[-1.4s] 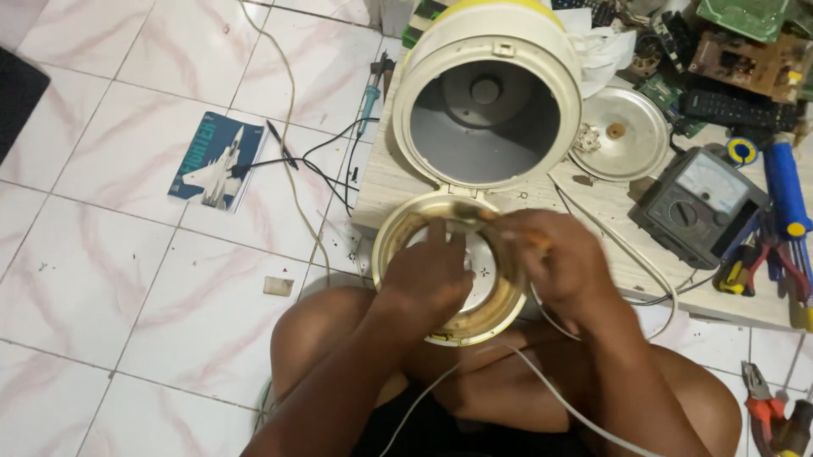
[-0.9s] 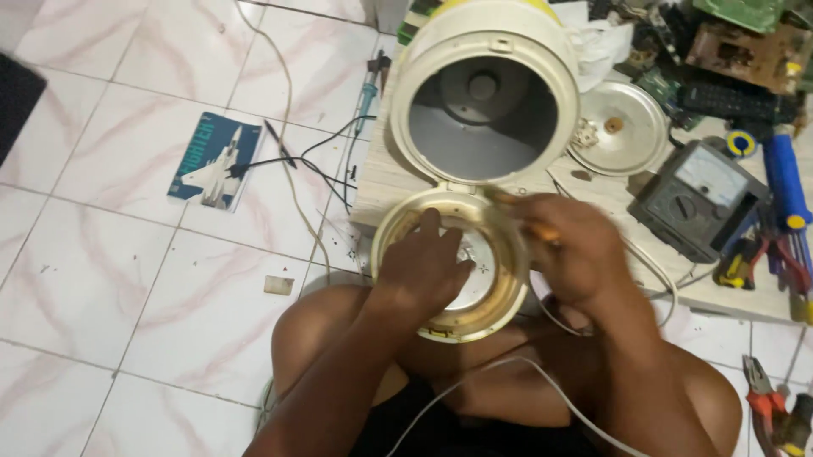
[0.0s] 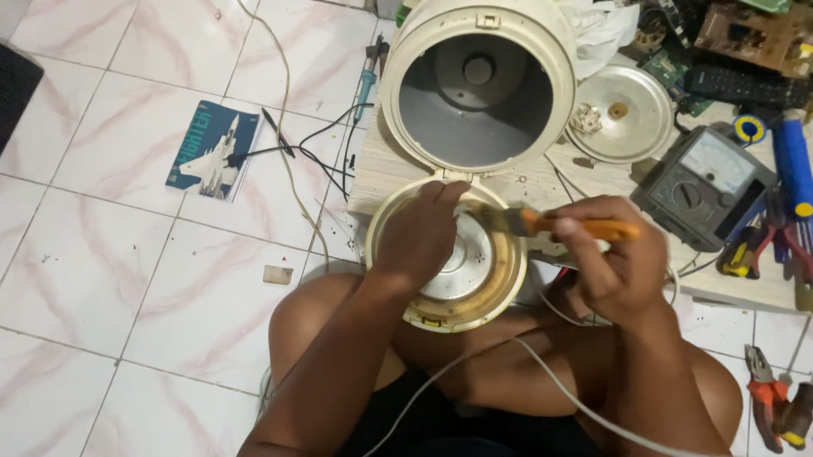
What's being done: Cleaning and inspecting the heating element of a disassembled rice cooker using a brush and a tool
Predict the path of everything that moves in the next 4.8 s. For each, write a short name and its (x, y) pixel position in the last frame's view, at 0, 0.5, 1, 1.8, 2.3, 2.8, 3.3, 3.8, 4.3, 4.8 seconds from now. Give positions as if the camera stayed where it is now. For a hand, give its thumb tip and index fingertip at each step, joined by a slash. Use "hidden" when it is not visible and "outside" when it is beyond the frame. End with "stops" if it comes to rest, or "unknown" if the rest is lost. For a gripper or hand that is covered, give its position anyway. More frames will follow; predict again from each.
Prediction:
orange-handled paintbrush: (556, 225) (540, 242) (548, 239) (522, 269) (487, 229) (484, 214) (656, 198) (705, 260) (579, 204) (516, 127)
cream and yellow rice cooker with hinged lid: (460, 171) (464, 172) (459, 174) (453, 228) (451, 195) (462, 179) (467, 184) (475, 194) (485, 190) (468, 169)
left hand: (447, 218)/(465, 188) (441, 219)/(461, 190) (453, 220)/(463, 189) (397, 200)/(390, 219) (404, 191)/(386, 224) (403, 193)/(403, 213) (408, 209)/(393, 215) (423, 263)/(402, 232) (429, 267)/(410, 214) (420, 275)/(409, 192)
right hand: (565, 220)/(559, 218) (536, 244)/(534, 241) (558, 221)/(565, 226) (518, 259)/(518, 261) (486, 234)/(486, 240) (491, 235)/(492, 230) (684, 200)/(685, 195) (732, 258)/(723, 259) (589, 225)/(595, 199) (517, 141)/(520, 125)

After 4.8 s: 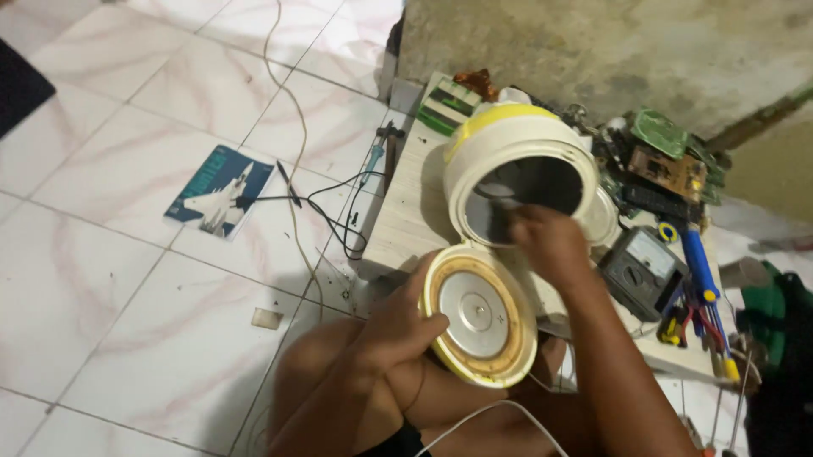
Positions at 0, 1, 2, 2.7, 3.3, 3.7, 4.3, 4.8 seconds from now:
orange-handled paintbrush: (517, 213) (539, 282) (532, 320) (606, 300) (583, 297) (577, 296) (530, 315) (544, 285)
cream and yellow rice cooker with hinged lid: (493, 239) (504, 246) (517, 257) stops
left hand: (449, 321)/(436, 252) (466, 318)/(445, 249) (479, 288)/(456, 261) (463, 285)/(452, 265) (472, 289)/(459, 264) (464, 280)/(457, 262) (446, 274)/(457, 263) (469, 281)/(461, 260)
right hand: (518, 224)/(520, 212) (552, 284)/(553, 271) (543, 318)/(537, 311) (609, 308)/(606, 311) (572, 301)/(572, 299) (576, 304)/(572, 295) (523, 318)/(521, 310) (543, 295)/(537, 286)

